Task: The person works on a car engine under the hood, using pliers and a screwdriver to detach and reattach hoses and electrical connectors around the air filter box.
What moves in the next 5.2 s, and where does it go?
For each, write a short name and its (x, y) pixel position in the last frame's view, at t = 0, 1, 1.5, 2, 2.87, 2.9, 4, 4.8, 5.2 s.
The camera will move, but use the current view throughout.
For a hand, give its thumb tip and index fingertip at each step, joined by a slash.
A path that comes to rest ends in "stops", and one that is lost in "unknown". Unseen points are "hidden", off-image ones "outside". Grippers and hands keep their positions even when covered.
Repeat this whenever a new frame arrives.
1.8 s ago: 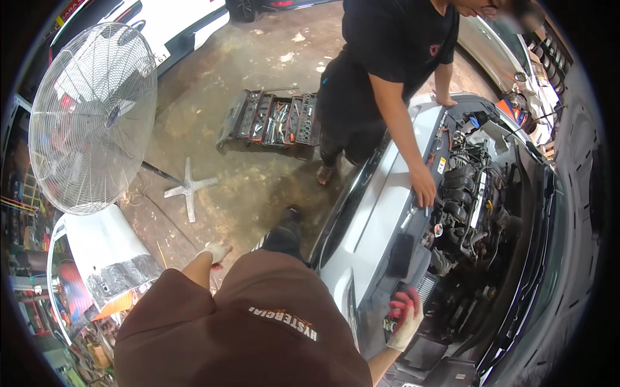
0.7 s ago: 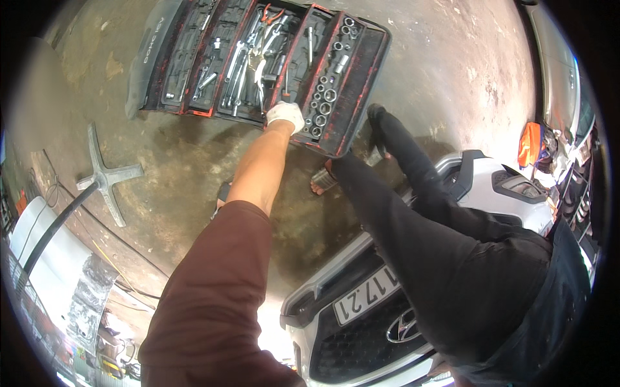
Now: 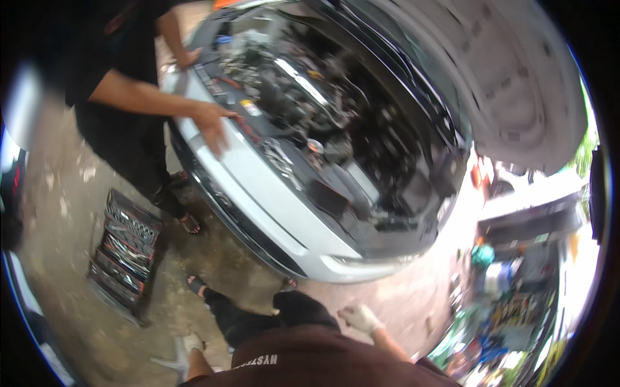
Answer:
left hand: (193, 330)/(198, 333) (332, 138)/(320, 136) (341, 141)/(336, 134) (343, 139)/(340, 133) (339, 142)/(337, 137) (339, 142)/(337, 137) (339, 142)/(335, 137) (342, 140)/(341, 134) (340, 140)/(339, 134)
right hand: (340, 313)/(342, 316) (334, 143)/(345, 143) (334, 150)/(342, 143) (330, 150)/(338, 145) (335, 149)/(342, 142) (334, 150)/(342, 142) (331, 150)/(340, 144) stops

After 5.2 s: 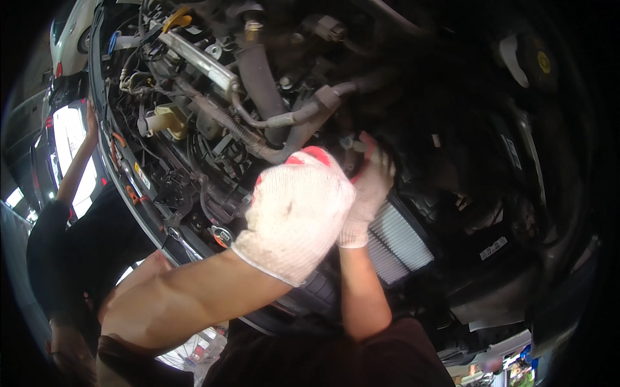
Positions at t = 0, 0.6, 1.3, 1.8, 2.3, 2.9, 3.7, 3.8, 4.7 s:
orange and black screwdriver: hidden hidden hidden (296, 172) (286, 174) (270, 168) (276, 173) (272, 175) (216, 349)
metal throttle body: (351, 153) (350, 156) (351, 153) (351, 156) (351, 155) (340, 164) (348, 157) (348, 157) (336, 169)
left hand: (309, 182)/(304, 167) (305, 187)/(301, 176) (310, 179)/(299, 168) (305, 185)/(284, 181) (291, 175)/(273, 176) (286, 168)/(270, 160) (287, 176)/(267, 171) (286, 181)/(268, 170) (223, 342)/(234, 332)
right hand: (327, 160)/(361, 135) (330, 169)/(361, 135) (336, 155)/(362, 130) (339, 164)/(366, 133) (341, 160)/(367, 135) (339, 156)/(364, 135) (341, 157)/(369, 131) (341, 157)/(367, 130) (414, 374)/(419, 362)

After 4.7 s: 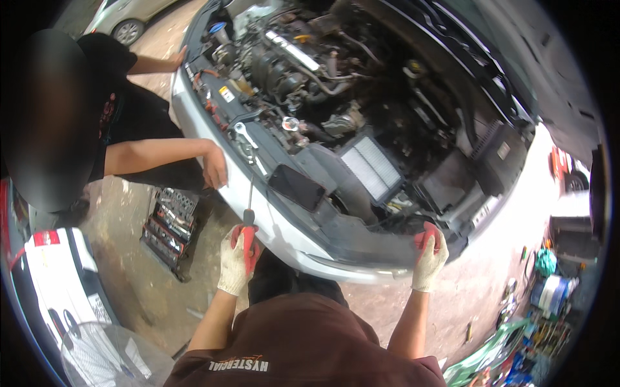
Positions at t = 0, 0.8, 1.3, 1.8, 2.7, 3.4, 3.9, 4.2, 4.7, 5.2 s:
orange and black screwdriver: (249, 213) (261, 167) (304, 247) (247, 161) (210, 106) (214, 111) stops
metal pliers: (246, 153) (246, 153) (246, 153) (246, 153) (246, 153) (257, 166) (242, 157) (267, 178) (396, 213) (396, 182)
left hand: (246, 227)/(255, 228) (266, 179)/(268, 178) (312, 257)/(310, 256) (252, 161)/(237, 169) (221, 113)/(205, 116) (246, 147)/(243, 150) (237, 163)/(234, 174) (266, 202)/(271, 213) (391, 248)/(380, 243) (387, 212)/(389, 222)
right hand: (430, 233)/(426, 224) (481, 272)/(474, 264) (460, 179)/(454, 174) (417, 196)/(413, 189) (437, 205)/(432, 202) (437, 202)/(432, 199) (434, 199)/(429, 196) (422, 184)/(419, 169) (378, 223)/(373, 212) (400, 188)/(388, 185)

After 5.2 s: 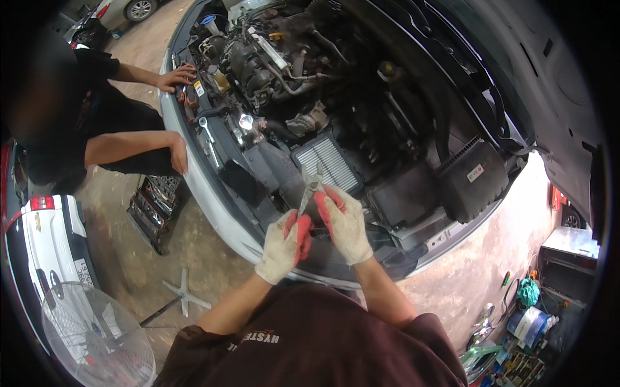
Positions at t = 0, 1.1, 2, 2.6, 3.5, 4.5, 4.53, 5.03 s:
metal pliers: (310, 191) (284, 115) (281, 126) (284, 126) (288, 126) (294, 122) (295, 121) hidden
metal throttle body: (308, 122) (306, 121) (303, 121) (294, 114) (281, 121) hidden hidden hidden
left hand: (305, 219)/(310, 229) (287, 131)/(282, 142) (267, 133)/(264, 134) (270, 142)/(266, 136) (276, 139)/(273, 136) (300, 117)/(302, 126) stops
right hand: (322, 197)/(315, 191) (305, 115)/(320, 112) (301, 137)/(322, 102) (278, 122)/(318, 104) (282, 120)/(288, 118) (312, 131)/(309, 133) (310, 129)/(307, 133) (300, 125)/(301, 130)

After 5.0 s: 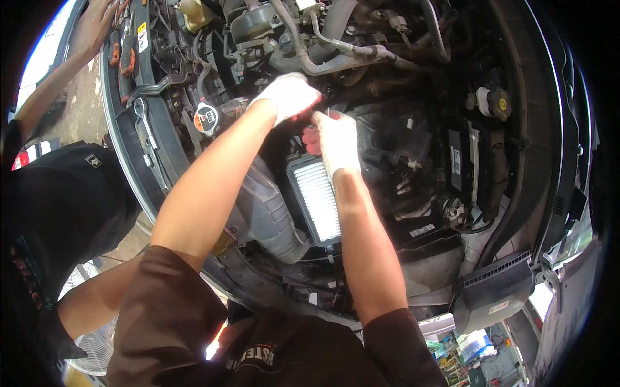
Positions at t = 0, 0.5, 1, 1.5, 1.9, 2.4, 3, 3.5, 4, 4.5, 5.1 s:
left hand: (318, 96)/(314, 109) (324, 85)/(311, 92) (321, 84)/(308, 88) (320, 81)/(310, 85) (318, 80)/(312, 90) (313, 76)/(322, 81) (311, 63)/(317, 87) (325, 94)/(327, 100) (314, 59)/(317, 82) (329, 91)/(328, 115) (335, 100)/(319, 109)
right hand: (315, 115)/(314, 121) (325, 112)/(324, 112) (322, 108)/(324, 108) (324, 108)/(323, 111) (322, 107)/(327, 102) (299, 147)/(305, 123) (282, 141)/(300, 112) (293, 170)/(304, 148) (355, 248)/(360, 235) (334, 87)/(327, 118) (329, 87)/(322, 97)

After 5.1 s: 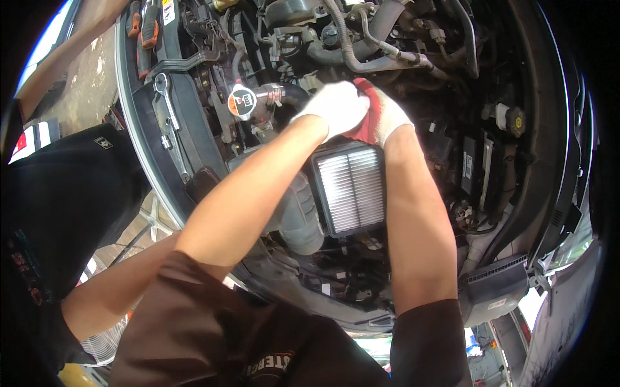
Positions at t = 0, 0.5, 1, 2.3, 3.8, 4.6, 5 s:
left hand: (363, 95)/(345, 102) (333, 91)/(328, 89) (333, 92)/(333, 91) (336, 83)/(335, 84) (339, 83)/(334, 79) (336, 83)/(332, 80) (334, 84)/(331, 86)
right hand: (355, 82)/(347, 90) (361, 78)/(350, 105) (371, 73)/(362, 99) (361, 81)/(348, 100) (362, 83)/(353, 100) (347, 81)/(345, 99) (384, 105)/(371, 126)

